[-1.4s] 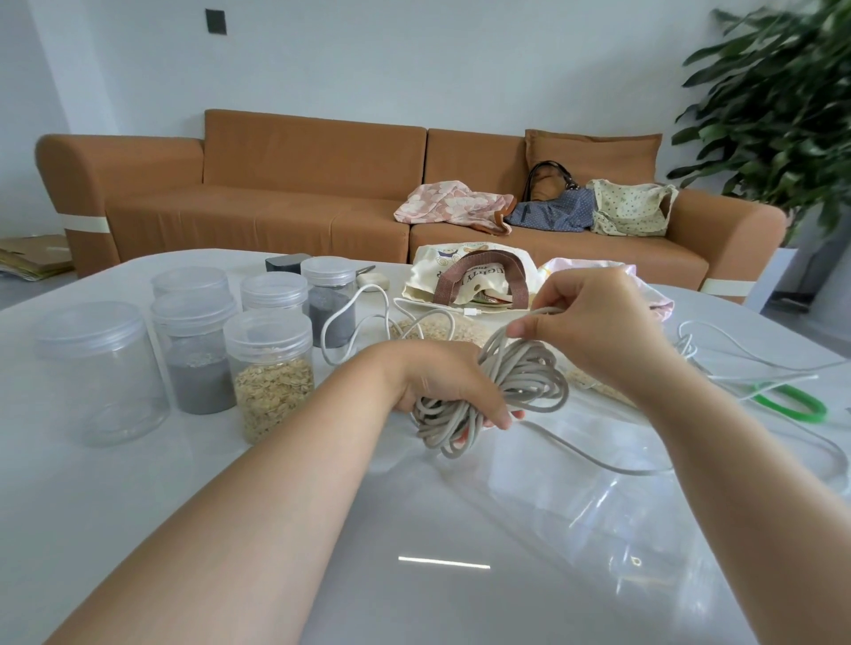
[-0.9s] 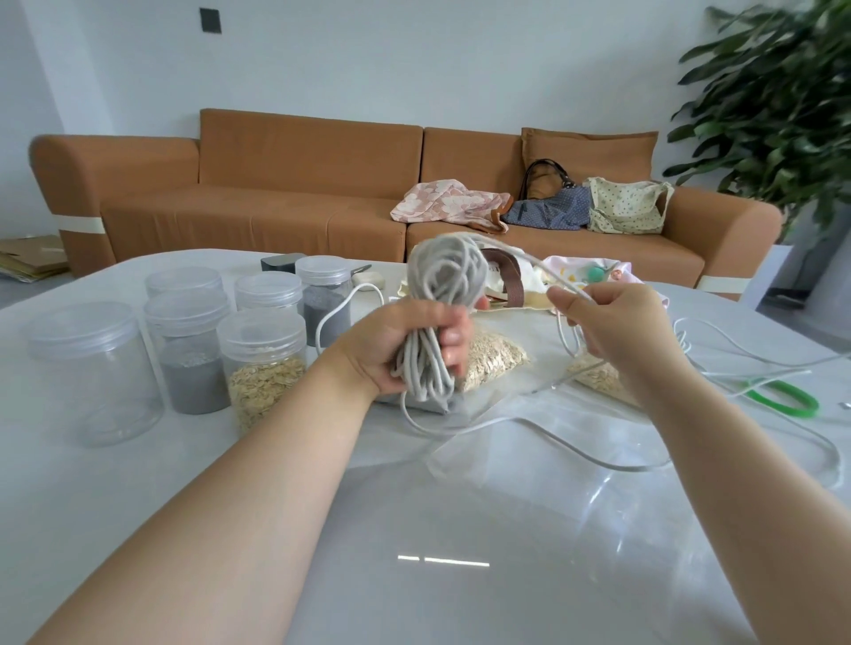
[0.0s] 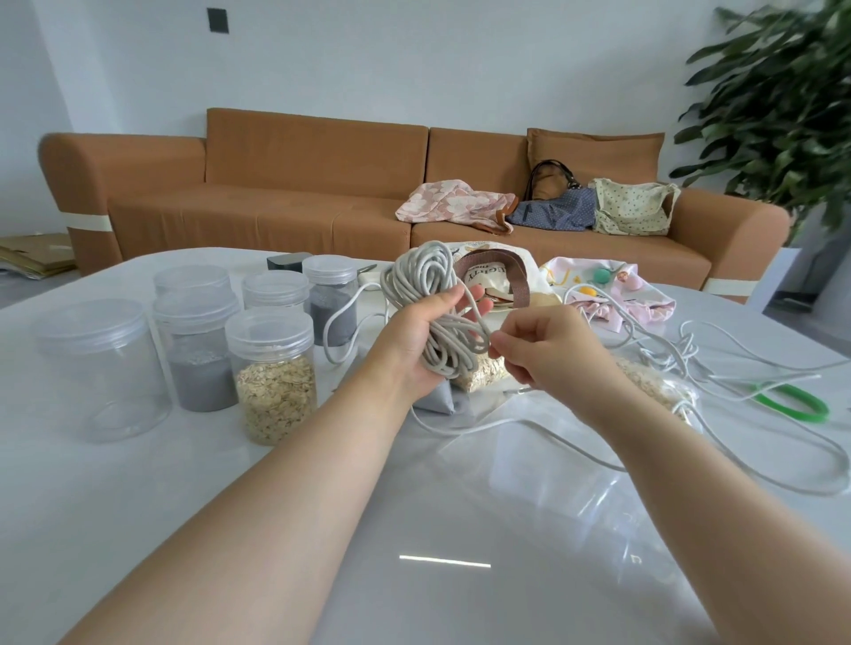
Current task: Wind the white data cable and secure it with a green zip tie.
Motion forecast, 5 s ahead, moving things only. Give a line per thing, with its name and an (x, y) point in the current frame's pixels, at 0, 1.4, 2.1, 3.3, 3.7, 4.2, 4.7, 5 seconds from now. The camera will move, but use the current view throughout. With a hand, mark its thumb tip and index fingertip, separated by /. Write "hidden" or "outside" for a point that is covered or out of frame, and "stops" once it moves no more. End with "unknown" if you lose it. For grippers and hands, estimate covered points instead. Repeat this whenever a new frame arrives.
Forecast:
coiled white data cable: (437, 310) (442, 326) (454, 352) (481, 362) (481, 364) (473, 362) (496, 382) (491, 381)
left hand: (468, 290)/(485, 295) (475, 310)/(470, 314) (496, 343)/(492, 354) (521, 364)/(527, 366) (515, 371)/(520, 369) (497, 376)/(485, 371) (523, 413)/(526, 415) (507, 409)/(520, 402)
right hand: (492, 337)/(499, 360) (530, 302)/(518, 314) (530, 291)/(533, 294) (523, 321)/(552, 317) (510, 320)/(541, 316) (536, 308)/(516, 277) (547, 280)/(518, 312) (523, 299)/(492, 318)

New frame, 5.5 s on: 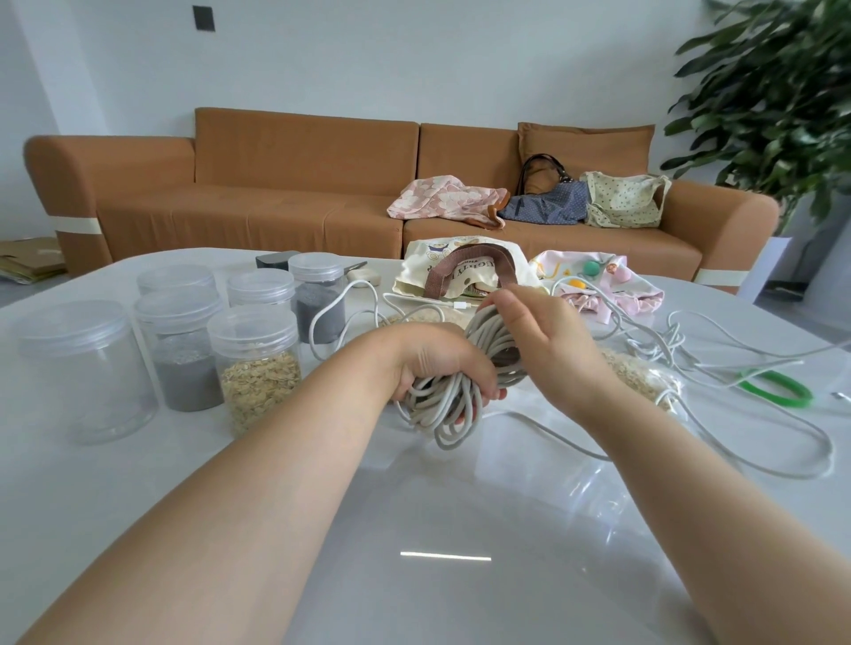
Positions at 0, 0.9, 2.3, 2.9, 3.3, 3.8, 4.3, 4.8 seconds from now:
coiled white data cable: (468, 374) (479, 405) (482, 409) (494, 412) (508, 397) (493, 384) (496, 377) (517, 371)
left hand: (491, 405)/(497, 402) (512, 448)/(529, 442) (514, 455)/(526, 431) unknown
right hand: (496, 289)/(490, 324) (509, 293)/(527, 348) (516, 289)/(525, 338) (515, 287)/(537, 338) (533, 276)/(539, 323) (513, 283)/(538, 333) (487, 281)/(485, 302) (521, 299)/(539, 310)

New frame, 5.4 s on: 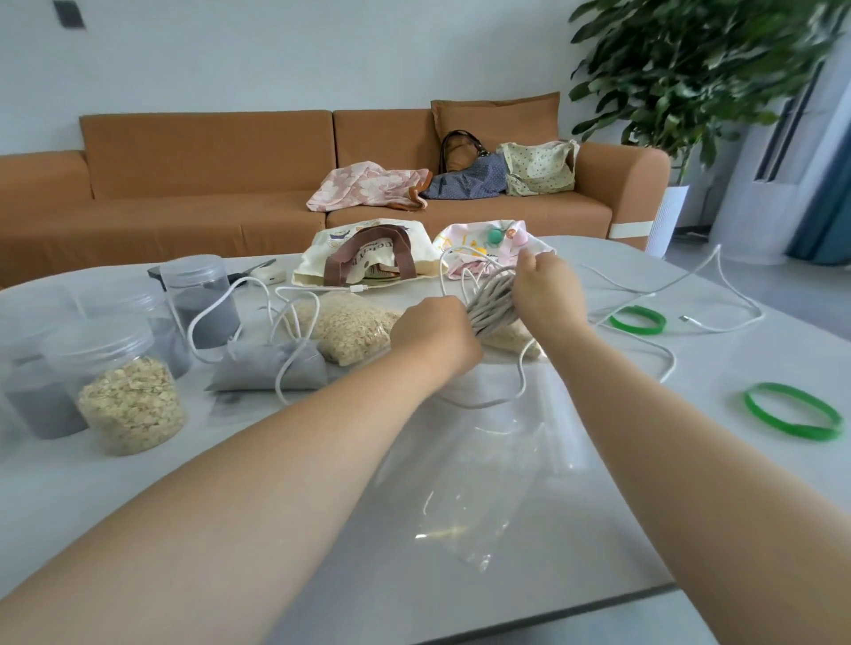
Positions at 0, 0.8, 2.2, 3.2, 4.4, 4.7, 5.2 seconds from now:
coiled white data cable: (487, 310) (529, 314) (363, 311) (357, 314) (330, 279) (323, 283) (330, 305)
green zip tie strap: (637, 319) (620, 295) (367, 280) (367, 304) (350, 288) (345, 276) (344, 282)
left hand: (457, 336)/(459, 328) (497, 336)/(494, 324) (331, 300)/(340, 296) (327, 305)/(336, 298) (315, 302)/(323, 281) (338, 322)/(334, 307) (347, 340)/(350, 329)
right hand: (534, 249)/(522, 279) (615, 337)/(623, 317) (367, 271)/(362, 280) (354, 275)/(350, 293) (346, 290)/(350, 301) (355, 301)/(360, 294) (348, 297)/(366, 302)

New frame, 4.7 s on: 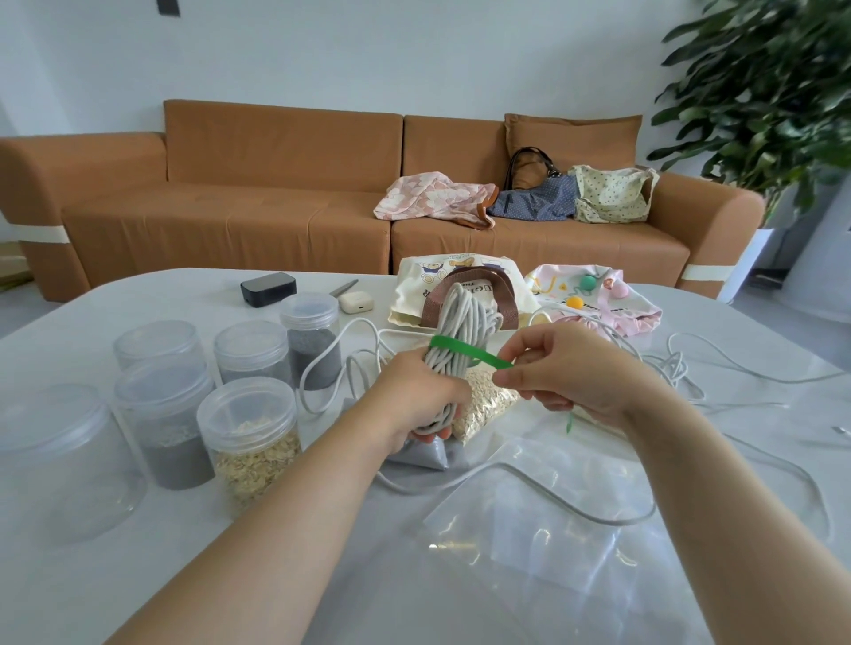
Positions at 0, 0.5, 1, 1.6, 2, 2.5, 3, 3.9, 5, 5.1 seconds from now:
coiled white data cable: (452, 352) (455, 376) (458, 385) (461, 390) (461, 390) (462, 394) (460, 389) (461, 334) stops
green zip tie strap: (487, 356) (484, 361) (484, 374) (486, 366) (484, 368) (486, 369) (479, 366) (484, 348) stops
left hand: (464, 398)/(463, 382) (471, 418)/(475, 406) (476, 425)/(467, 423) (478, 431)/(475, 424) (476, 432)/(472, 424) (480, 438)/(485, 432) (479, 434)/(470, 431) (452, 364)/(450, 347) (465, 372)/(465, 358) (468, 374)/(468, 363)
right hand: (492, 384)/(500, 377) (480, 374)/(500, 382) (485, 400)/(485, 397) (489, 386)/(488, 380) (486, 393)/(487, 385) (485, 387)/(483, 386) (475, 382)/(481, 384) (506, 356)/(513, 379) (500, 356)/(494, 347) (500, 352)/(494, 356)

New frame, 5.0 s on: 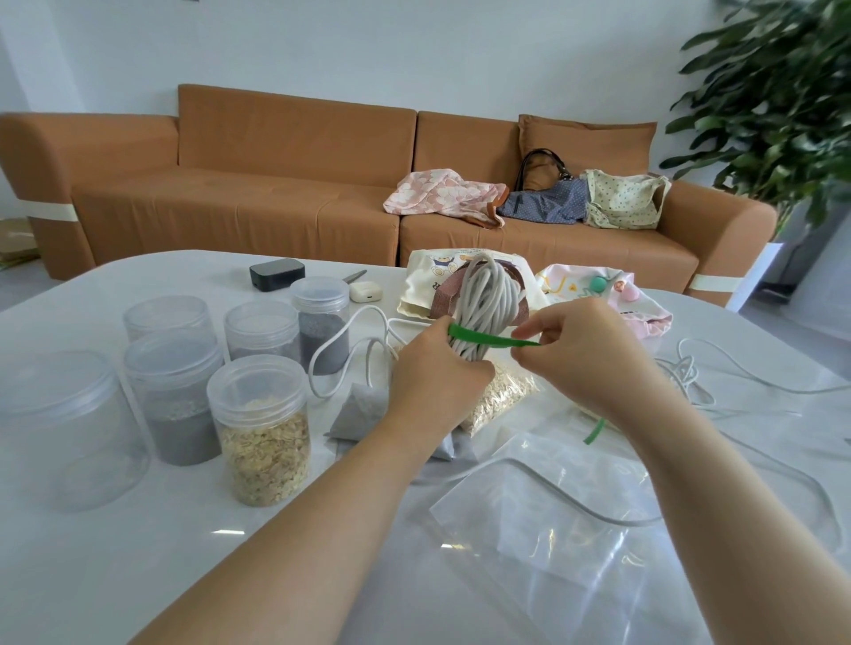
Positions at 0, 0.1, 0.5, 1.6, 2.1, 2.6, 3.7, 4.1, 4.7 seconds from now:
coiled white data cable: (479, 323) (480, 323) (481, 327) (476, 333) (476, 329) (482, 343) (490, 345) (485, 343) (465, 334)
green zip tie strap: (495, 340) (494, 341) (493, 343) (484, 343) (492, 339) (498, 340) (492, 344) (485, 339) (467, 327)
left hand: (477, 362)/(478, 347) (479, 364)/(481, 352) (478, 370)/(481, 356) (474, 350)/(464, 349) (493, 346)/(482, 366) (508, 360)/(496, 373) (516, 377)/(504, 382) (517, 376)/(506, 381) (501, 368)/(502, 371)
right hand: (514, 346)/(508, 338) (514, 342)/(507, 346) (511, 351)/(518, 371) (491, 344)/(503, 369) (507, 343)/(515, 371) (517, 341)/(542, 371) (514, 362)/(563, 379) (504, 357)/(570, 363) (496, 335)/(535, 352)

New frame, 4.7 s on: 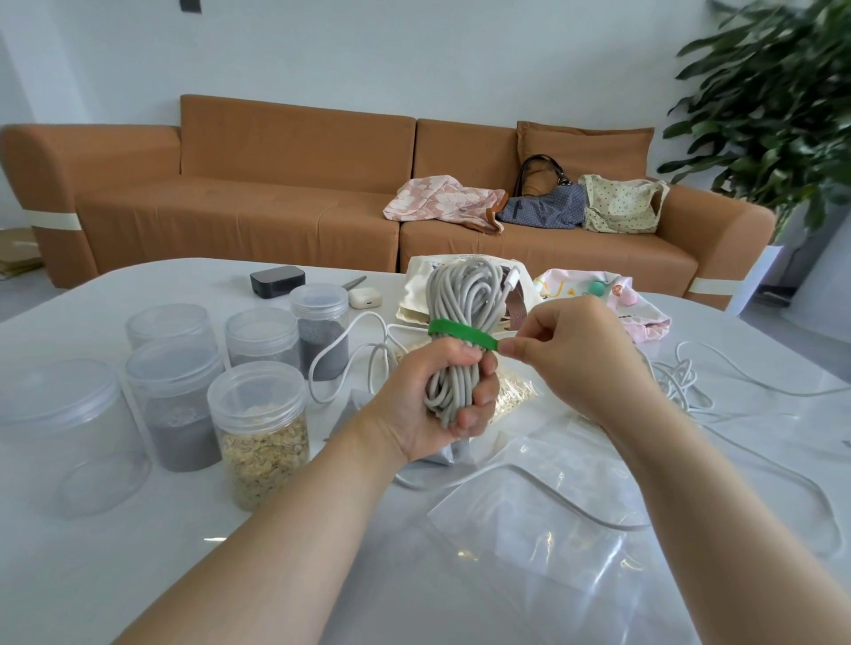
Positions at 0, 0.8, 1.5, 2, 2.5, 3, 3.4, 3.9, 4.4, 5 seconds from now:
coiled white data cable: (461, 339) (510, 431) (501, 461) (488, 444) (480, 424) (473, 405) (469, 393) (469, 372) (465, 387) (491, 427)
green zip tie strap: (464, 332) (502, 431) (504, 448) (493, 434) (489, 416) (486, 390) (483, 377) (484, 357) (475, 377) (511, 423)
left hand: (496, 372)/(498, 375) (494, 486)/(503, 498) (462, 473)/(453, 465) (460, 469)/(451, 464) (474, 454)/(454, 449) (490, 421)/(474, 411) (485, 406)/(473, 399) (475, 375)/(476, 382) (468, 402)/(469, 404) (502, 451)/(496, 418)
right hand: (492, 340)/(531, 356) (510, 380)/(522, 407) (506, 394)/(498, 401) (494, 386)/(487, 384) (488, 393)/(483, 381) (501, 380)/(500, 358) (500, 370)/(508, 337) (506, 351)/(509, 335) (514, 385)/(468, 326) (505, 413)/(518, 415)

